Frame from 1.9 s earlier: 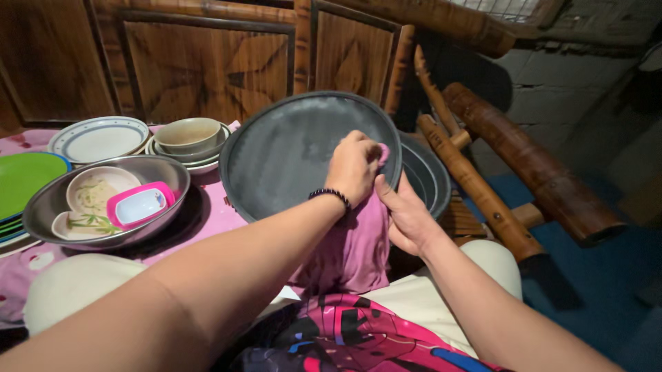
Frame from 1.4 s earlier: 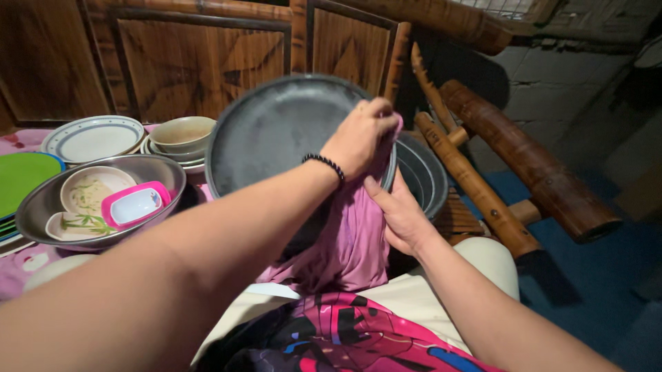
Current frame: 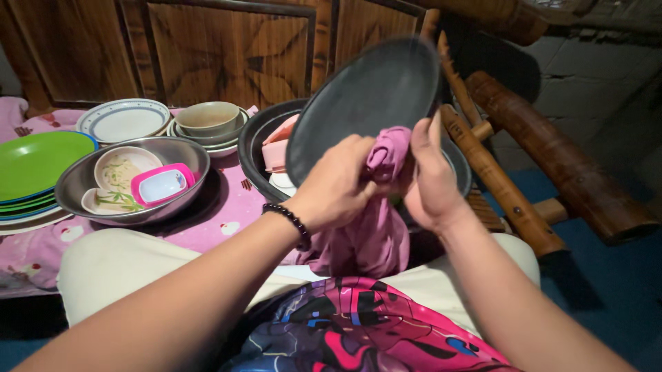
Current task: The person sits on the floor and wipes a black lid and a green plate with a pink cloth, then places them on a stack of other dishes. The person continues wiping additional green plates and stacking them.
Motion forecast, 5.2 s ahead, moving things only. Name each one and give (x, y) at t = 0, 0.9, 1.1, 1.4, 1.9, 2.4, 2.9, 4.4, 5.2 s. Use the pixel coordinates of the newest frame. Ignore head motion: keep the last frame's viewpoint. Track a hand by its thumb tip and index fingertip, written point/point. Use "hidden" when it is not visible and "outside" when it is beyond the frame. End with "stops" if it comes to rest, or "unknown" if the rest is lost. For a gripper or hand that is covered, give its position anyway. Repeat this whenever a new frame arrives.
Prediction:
black round tray (lid): (362, 114) (378, 119) (348, 106) (351, 113) (349, 107) (394, 73) (383, 45) (355, 82) (396, 65)
pink cloth: (367, 222) (279, 190) (290, 156) (303, 191) (310, 183) (308, 203) (333, 210) (310, 192) (317, 201)
left hand: (379, 186)/(377, 154) (289, 83)/(279, 50) (385, 124)/(384, 73) (381, 57)/(373, 24) (376, 67)/(376, 35) (324, 97)/(325, 98) (410, 104)/(406, 66) (407, 26)/outside (324, 140)/(301, 114)
right hand: (427, 119)/(411, 91) (441, 124)/(442, 97) (419, 109)/(413, 82) (397, 110)/(391, 86) (406, 98)/(395, 79) (471, 57)/(459, 44) (455, 47)/(445, 38) (444, 81)/(428, 57) (481, 65)/(472, 47)

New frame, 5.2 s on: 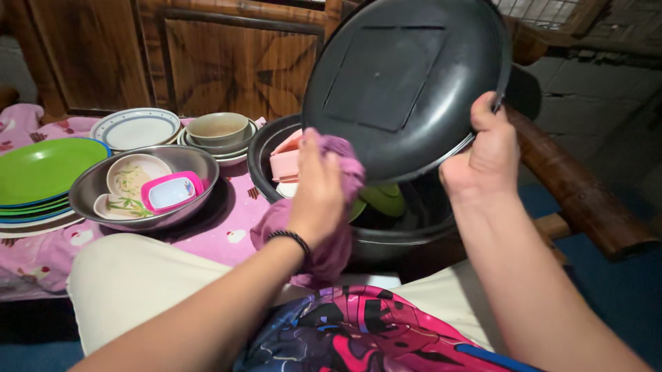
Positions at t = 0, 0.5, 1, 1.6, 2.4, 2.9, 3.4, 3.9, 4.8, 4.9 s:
black round tray (lid): (403, 85) (415, 77) (386, 117) (410, 128) (248, 140) (198, 138) (217, 111) (237, 98) (166, 154) (162, 156)
pink cloth: (326, 212) (332, 240) (321, 211) (316, 240) (282, 241) stops
steel bowl holding small dishes: (144, 188) (144, 188) (144, 188) (144, 188) (144, 188) (143, 191) (125, 184) (53, 149) (150, 107) (152, 108)
left hand: (334, 153)/(312, 128) (361, 174)/(374, 117) (317, 121)/(303, 110) (317, 185)/(305, 166) (131, 188)/(133, 188) (114, 201)/(101, 207) (77, 191)/(73, 192) outside (67, 125)/(71, 125) (34, 125)/(49, 136)
right hand: (485, 87)/(475, 70) (437, 57)/(429, 43) (443, 161)/(438, 159) (460, 153)/(456, 142) (318, 138)/(308, 136) (257, 128)/(256, 124) (268, 104)/(268, 103) (286, 100)/(292, 96) (217, 153)/(214, 135) (213, 155)/(210, 136)

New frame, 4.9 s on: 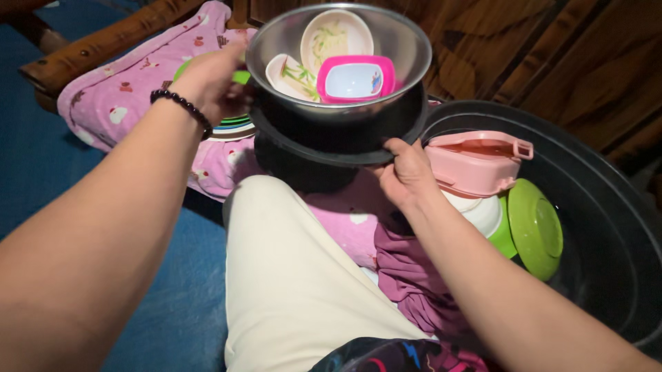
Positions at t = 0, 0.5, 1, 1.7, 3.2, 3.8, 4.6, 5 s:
black round tray (lid): (339, 132) (343, 123) (344, 119) (331, 152) (304, 164) (304, 164) (304, 164) (297, 179)
steel bowl holding small dishes: (338, 62) (353, 58) (354, 57) (331, 93) (300, 96) (302, 93) (304, 94) (304, 105)
black round tray: (304, 173) (312, 166) (295, 140) (163, 73) (200, 110) (202, 116) (295, 156) (289, 163)
left hand: (241, 58)/(248, 71) (274, 154)/(273, 162) (249, 110)/(251, 110) (88, 56)/(71, 45) (152, 90)/(138, 82) (152, 99)/(153, 102) (257, 117)/(266, 112) (224, 127)/(217, 128)
right hand: (383, 143)/(386, 116) (392, 139)/(399, 120) (388, 135)/(393, 119) (362, 163)/(373, 141) (352, 144)/(389, 140) (329, 110)/(325, 108) (342, 111)/(333, 109) (343, 128)/(335, 127)

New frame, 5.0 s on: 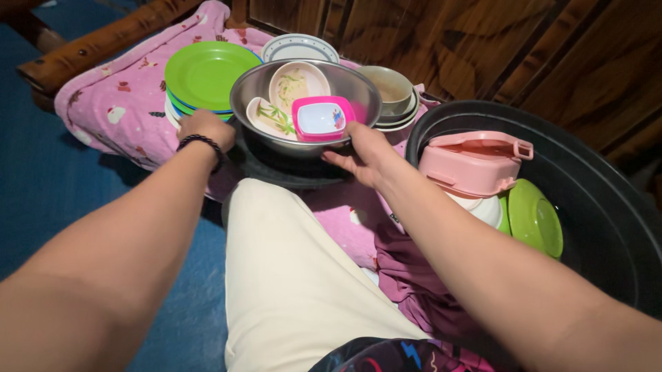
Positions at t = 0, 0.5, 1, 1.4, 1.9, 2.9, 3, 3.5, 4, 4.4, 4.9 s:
black round tray (lid): (298, 180) (291, 194) hidden hidden hidden hidden hidden hidden hidden hidden hidden
pink cloth: (419, 284) (419, 284) (419, 284) (419, 284) (419, 284) (458, 295) (464, 298) (470, 292) (477, 303) (482, 311) (483, 300)
steel bowl holding small dishes: (305, 105) (300, 118) (322, 130) (321, 136) (334, 148) (324, 151) stops
black round tray: (290, 163) (274, 174) (307, 190) (304, 194) (331, 217) stops
small green floral plate: (535, 220) (535, 220) (535, 220) (535, 220) (535, 220) (535, 220) (535, 220) (535, 220) (589, 276) (598, 276) outside
left hand: (224, 127)/(216, 129) (223, 137)/(221, 142) (263, 151)/(262, 154) (257, 144)/(257, 147) (322, 125)/(319, 110) (496, 232)/(469, 226) (505, 233)/(508, 232) (514, 214)/(501, 219) (516, 234)/(508, 224) (533, 241)/(506, 220) (512, 194)/(522, 185)
right hand: (344, 129)/(335, 127) (338, 140)/(330, 139) (349, 160)/(342, 156) (342, 172)/(339, 165) (354, 178)/(355, 182) (501, 275)/(486, 251) (507, 279)/(496, 251) (539, 235)/(531, 239) (545, 248)/(531, 245) (554, 249)/(548, 235) outside

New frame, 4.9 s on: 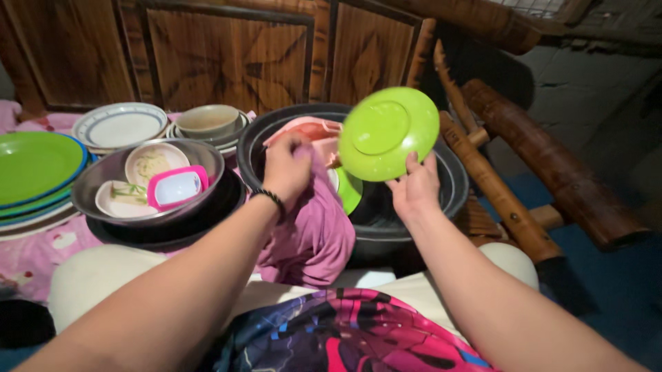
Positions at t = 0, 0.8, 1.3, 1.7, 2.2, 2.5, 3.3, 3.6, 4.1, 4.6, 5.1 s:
pink cloth: (310, 227) (336, 180) (327, 197) (327, 193) (317, 213) (323, 210) (324, 216) (316, 227) (323, 223) (327, 216) (331, 209)
small green floral plate: (389, 133) (342, 139) (345, 155) (337, 156) (358, 148) (367, 146) (356, 145) (364, 146) (361, 146) (357, 148) (350, 145)
left hand: (312, 152)/(315, 144) (384, 148)/(393, 120) (355, 136)/(360, 112) (371, 150)/(383, 124) (321, 137)/(314, 112) (341, 193)/(346, 154) (359, 148)/(368, 118) (329, 151)/(335, 118) (347, 159)/(350, 131) (339, 158)/(340, 126) (370, 144)/(371, 101)
right hand: (415, 154)/(417, 139) (380, 162)/(379, 141) (375, 163)/(366, 147) (377, 164)/(370, 149) (401, 162)/(397, 145) (410, 162)/(409, 147) (394, 160)/(392, 144) (405, 164)/(405, 146) (403, 163)/(403, 146) (397, 161)/(393, 144) (392, 159)/(385, 143)

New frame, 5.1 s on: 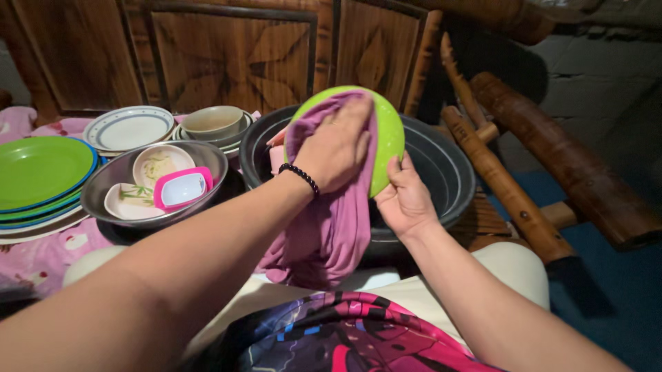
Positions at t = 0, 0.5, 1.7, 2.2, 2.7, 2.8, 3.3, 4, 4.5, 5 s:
pink cloth: (329, 207) (324, 206) (346, 248) (317, 234) (316, 226) (325, 229) (342, 202) (331, 210) (346, 236) (333, 236)
small green floral plate: (350, 142) (340, 149) (337, 115) (354, 144) (363, 161) (357, 155) (350, 161) (372, 158) (366, 151) (374, 154)
left hand: (368, 140)/(369, 96) (358, 119)/(367, 93) (357, 130)/(363, 142) (319, 140)/(317, 151) (331, 108)/(328, 114) (379, 161)/(381, 165) (388, 163)/(393, 127) (344, 151)/(351, 125) (378, 209)/(395, 196) (336, 213)/(344, 209)
right hand: (392, 155)/(385, 139) (374, 161)/(367, 143) (348, 165)/(338, 157) (398, 153)/(424, 128) (425, 146)/(386, 145) (425, 146)/(382, 146) (411, 148)/(378, 141) (419, 148)/(391, 141) (427, 144)/(393, 139) (426, 147)/(409, 134)

